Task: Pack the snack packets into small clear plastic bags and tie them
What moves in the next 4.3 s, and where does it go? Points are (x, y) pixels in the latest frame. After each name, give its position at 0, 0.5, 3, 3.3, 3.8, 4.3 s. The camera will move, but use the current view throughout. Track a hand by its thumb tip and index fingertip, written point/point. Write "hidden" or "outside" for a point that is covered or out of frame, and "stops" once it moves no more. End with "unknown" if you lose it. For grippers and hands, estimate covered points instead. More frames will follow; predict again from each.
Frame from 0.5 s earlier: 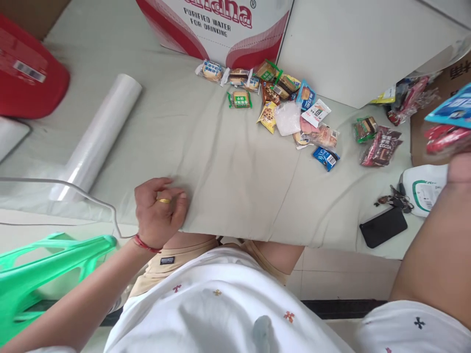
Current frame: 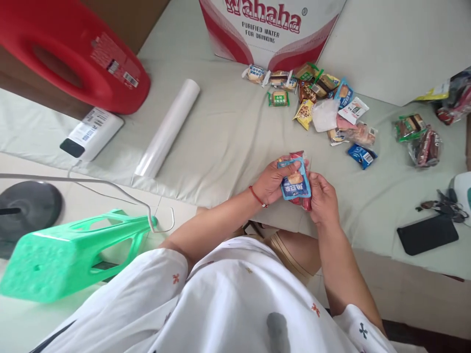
bundle of brown cocoa packets: (426, 148) (426, 148) (313, 178) (309, 188) (288, 197) (289, 199)
bundle of light blue and red packets: (294, 180) (290, 174) (397, 176) stops
left hand: (304, 161)/(303, 158) (303, 168)/(302, 173) (342, 179)/(326, 176) (317, 173)/(313, 175) (303, 172)/(303, 175) (302, 169)/(315, 167)
right hand: (314, 173)/(303, 177) (296, 182)/(290, 180) (303, 198)/(315, 180) (318, 203)/(317, 190) (299, 207)/(293, 202) (302, 212)/(297, 206)

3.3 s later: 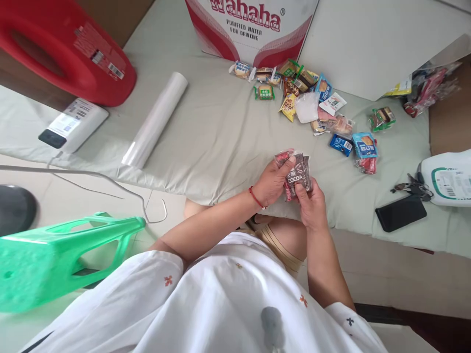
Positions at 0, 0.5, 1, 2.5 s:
bundle of brown cocoa packets: (296, 176) (276, 183) (277, 186) (394, 130)
left hand: (298, 152)/(296, 157) (285, 153)/(286, 156) (284, 149)/(296, 148) (234, 183)/(239, 179)
right hand: (301, 183)/(302, 175) (284, 188)/(280, 186) (287, 191)/(284, 189) (397, 135)/(410, 135)

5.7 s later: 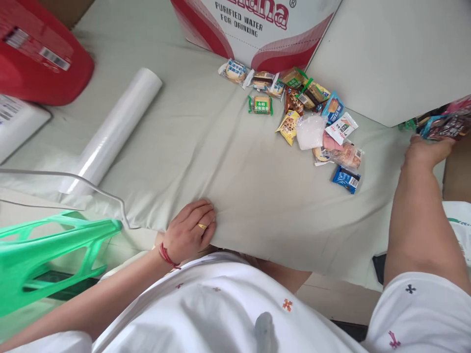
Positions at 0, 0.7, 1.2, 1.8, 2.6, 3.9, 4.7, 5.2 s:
clear plastic bag: (311, 131) (314, 165) (274, 205) (273, 257) (267, 267) (269, 249) (268, 255) (262, 238)
folded whitish plastic bag: hidden (308, 170) (239, 188) (235, 175) stops
left hand: (213, 218)/(217, 216) (214, 223)/(219, 215) (235, 179)/(238, 182) (268, 267)/(260, 254) (258, 261)/(248, 244) (234, 229)/(228, 223) (247, 212)/(235, 215) (243, 255)/(243, 246)
right hand: (411, 132)/(426, 128) (320, 168)/(321, 166) (288, 221)/(300, 218) (286, 249)/(294, 238) (298, 262)/(301, 248) (324, 253)/(324, 240) (251, 266)/(263, 251) (258, 256)/(262, 250)

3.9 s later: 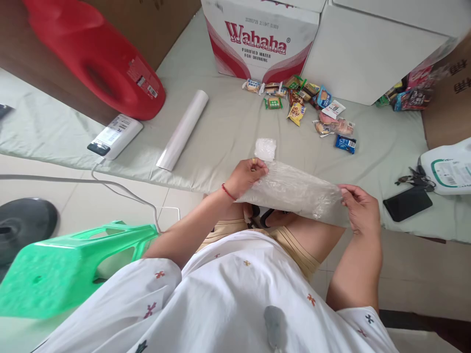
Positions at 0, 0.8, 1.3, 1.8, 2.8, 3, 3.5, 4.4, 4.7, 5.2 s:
clear plastic bag: (298, 191) (299, 185) (293, 172) (299, 185) (324, 177) (318, 182) (314, 183) (298, 175) (305, 181) (303, 175)
left hand: (272, 173)/(267, 173) (279, 161)/(271, 164) (284, 179)/(279, 186) (267, 156)/(263, 167) (298, 184)/(301, 159) (292, 195)/(300, 163) (287, 206)/(302, 174) (285, 208)/(299, 192) (303, 164)/(304, 162) (286, 177)/(283, 170)
right hand: (339, 188)/(338, 185) (289, 193)/(295, 182) (293, 183)/(293, 187) (330, 164)/(336, 172) unknown

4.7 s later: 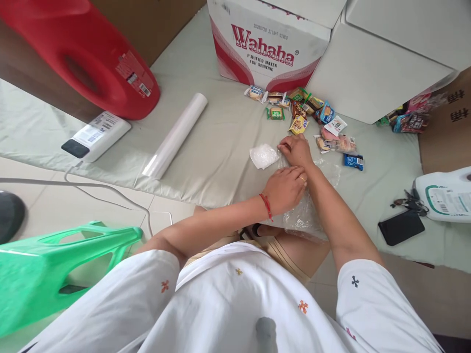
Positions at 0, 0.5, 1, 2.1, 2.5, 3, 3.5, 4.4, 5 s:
pink snack packets: (341, 142) (339, 141) (337, 140) (342, 142) (307, 187) (310, 189) (304, 187) (299, 191) (302, 193)
left hand: (303, 185)/(304, 180) (284, 194)/(281, 185) (276, 190)/(281, 179) (277, 192)/(282, 183) (275, 189)/(281, 184) (283, 192)/(291, 186) (266, 199)/(271, 201) (277, 194)/(309, 183) (275, 180)/(282, 176)

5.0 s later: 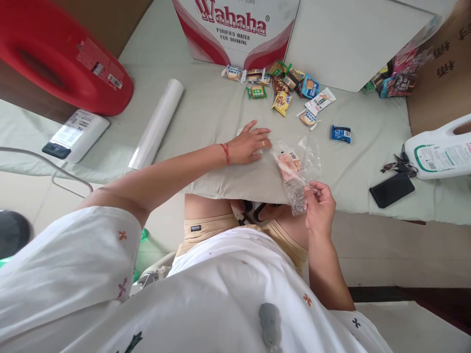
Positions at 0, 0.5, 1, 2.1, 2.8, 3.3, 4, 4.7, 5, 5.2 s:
clear plastic bag: (299, 172) (300, 169) (299, 168) (299, 162) (300, 172) (295, 174) (297, 178) (295, 182) (294, 183) (292, 179)
pink snack packets: (289, 165) (289, 165) (289, 165) (287, 166) (289, 170) (288, 175) (293, 177) (292, 181) (290, 181) (288, 178)
left hand: (263, 159)/(271, 154) (273, 166)/(277, 150) (272, 144)/(271, 147) (301, 135)/(296, 120) (284, 157)/(280, 158) (285, 176)/(295, 165) (285, 179)/(294, 166) (285, 176)/(286, 174) (277, 182)/(279, 183) (279, 173)/(264, 179)
right hand: (306, 186)/(309, 184) (322, 187)/(325, 189) (330, 185)/(335, 187) (290, 168)/(292, 155) (293, 183)/(292, 165) (307, 162)/(302, 143) (297, 183)/(296, 178) (301, 185)/(294, 182) (302, 192)/(290, 187) (296, 191)/(293, 189)

